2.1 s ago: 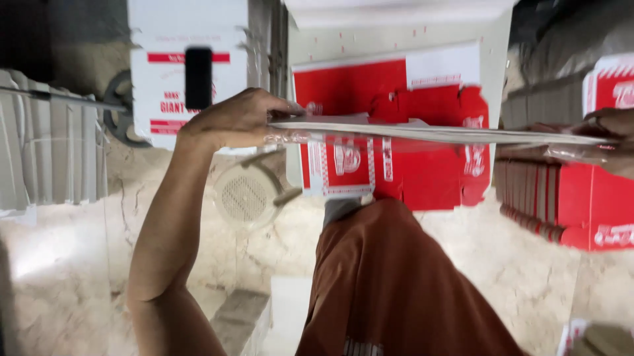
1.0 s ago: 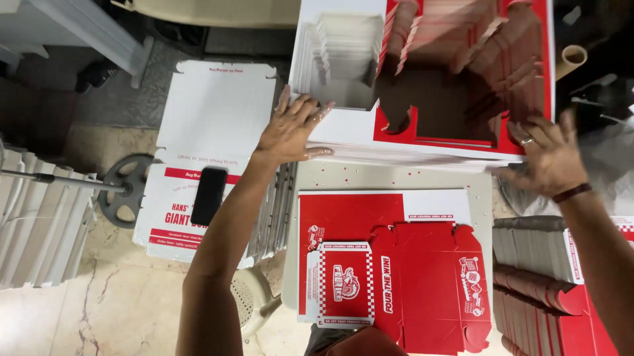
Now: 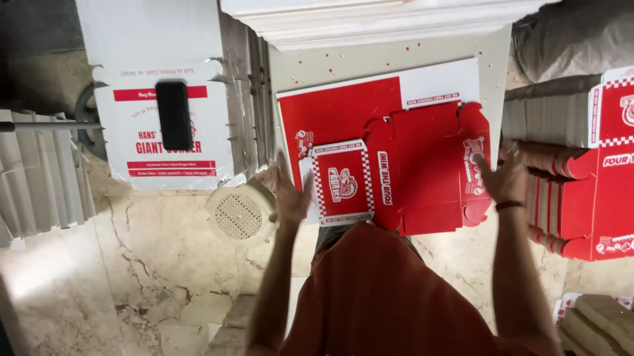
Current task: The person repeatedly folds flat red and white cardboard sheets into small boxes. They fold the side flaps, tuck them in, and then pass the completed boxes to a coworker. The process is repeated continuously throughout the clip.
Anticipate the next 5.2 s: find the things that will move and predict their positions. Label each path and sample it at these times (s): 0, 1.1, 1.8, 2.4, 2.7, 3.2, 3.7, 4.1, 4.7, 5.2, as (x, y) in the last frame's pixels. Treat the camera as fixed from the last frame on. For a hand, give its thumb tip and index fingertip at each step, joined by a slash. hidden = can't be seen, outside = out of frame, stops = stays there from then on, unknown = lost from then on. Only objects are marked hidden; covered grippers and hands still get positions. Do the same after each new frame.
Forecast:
bunch of red die-cut box blanks: (401, 173) (406, 179) (440, 187) outside (620, 168) (626, 169) (621, 172) stops
bunch of red die-cut box blanks: (347, 111) (347, 111) (347, 111) (347, 111) (347, 111) (347, 111) (384, 138) (389, 136) (384, 169) (386, 151)
red and white cardboard sheet borders: (376, 94) (376, 94) (376, 94) (376, 94) (376, 94) (376, 94) (388, 138) (391, 136) (388, 167) (388, 150)
left hand: (310, 173)/(278, 152) (271, 177)/(268, 174) (345, 160)/(333, 129) outside outside (629, 76)/(622, 61) (400, 157)/(387, 141) (316, 188)/(296, 174) (298, 219)/(295, 203) (407, 186)/(389, 152)
right hand: (481, 149)/(508, 142) (491, 210)/(514, 223) (540, 240)/(533, 239) outside outside/(617, 247) (620, 230)/(605, 239) (533, 182)/(540, 174) (467, 178)/(483, 170) (469, 211)/(465, 207) (456, 205)/(467, 187)

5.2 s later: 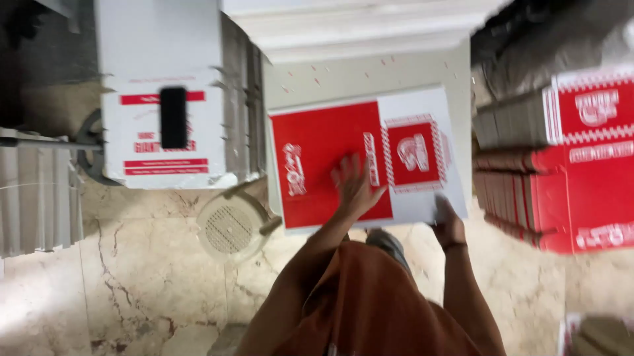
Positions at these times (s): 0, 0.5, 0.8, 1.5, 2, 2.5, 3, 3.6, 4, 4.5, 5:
bunch of red die-cut box blanks: (365, 161) (366, 172) (368, 174) (377, 173) (377, 172) (394, 158) (396, 161) (398, 159) (387, 171) (356, 168) (356, 168)
red and white cardboard sheet borders: (367, 161) (373, 171) (374, 172) (383, 172) (380, 172) (399, 159) (406, 165) (404, 159) (390, 171) (353, 163) (355, 162)
left hand: (383, 190)/(365, 159) (430, 182)/(403, 146) (414, 191)/(408, 160) (392, 206)/(413, 179) (338, 214)/(354, 185) (356, 224)/(373, 189) (336, 199)/(359, 176) (333, 164)/(343, 150) (308, 206)/(297, 193) (407, 268)/(410, 261) (415, 218)/(423, 179)
right hand: (433, 212)/(443, 195) (434, 216)/(430, 217) (460, 211)/(456, 209) (406, 217)/(411, 215) (384, 228)/(380, 224) (367, 226)/(368, 239) (361, 235)/(356, 236) (346, 250)/(344, 237) (404, 241)/(413, 256) (477, 215)/(485, 208) (420, 215)/(413, 217)

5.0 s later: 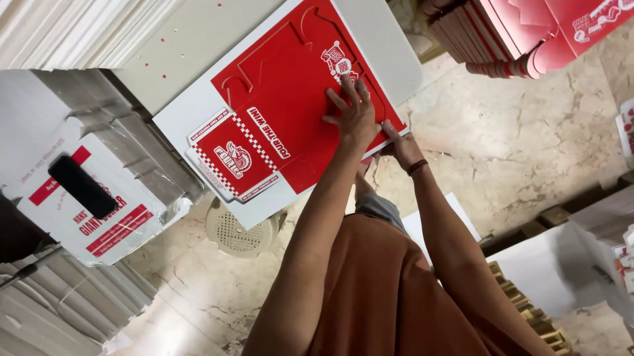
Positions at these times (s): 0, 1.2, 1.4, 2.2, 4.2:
bunch of red die-cut box blanks: (287, 117) (303, 113) (304, 110) (312, 117) (300, 113)
red and white cardboard sheet borders: (282, 111) (294, 111) (291, 111) (304, 117) (93, 63)
left hand: (376, 129)/(359, 82) (316, 167)/(313, 124) (313, 165)/(315, 122) (305, 162)/(294, 120) outside
right hand: (381, 121)/(379, 125) (316, 174)/(332, 186) (308, 172)/(331, 201) (312, 189)/(322, 179) unknown

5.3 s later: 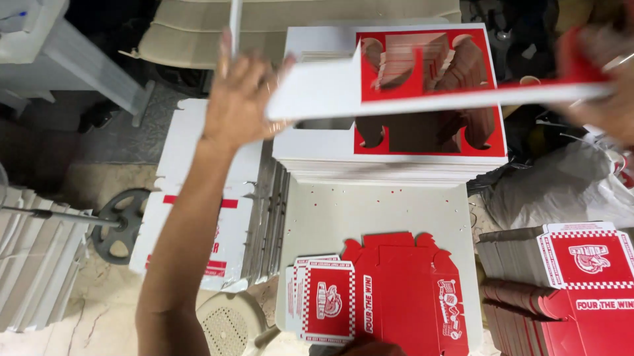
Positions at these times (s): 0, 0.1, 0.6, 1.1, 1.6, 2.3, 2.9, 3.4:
bunch of red die-cut box blanks: (381, 297) (381, 297) (381, 297) (386, 300) (370, 293) (383, 300) (390, 262) outside
red and white cardboard sheet borders: (416, 54) (406, 69) (389, 94) (367, 151) stops
left hand: (310, 117)/(291, 52) (312, 150)/(304, 95) (297, 163)/(316, 125) (320, 297)/(285, 276) (311, 300)/(285, 285) (279, 294)/(279, 286) (302, 262)/(302, 250) (578, 234)/(577, 210)
right hand: (523, 67)/(565, 36) (498, 145)/(526, 125) (474, 169)/(486, 157) (457, 300)/(482, 289) (425, 284)/(451, 273) (478, 333)/(502, 310) (475, 303)/(466, 291) outside

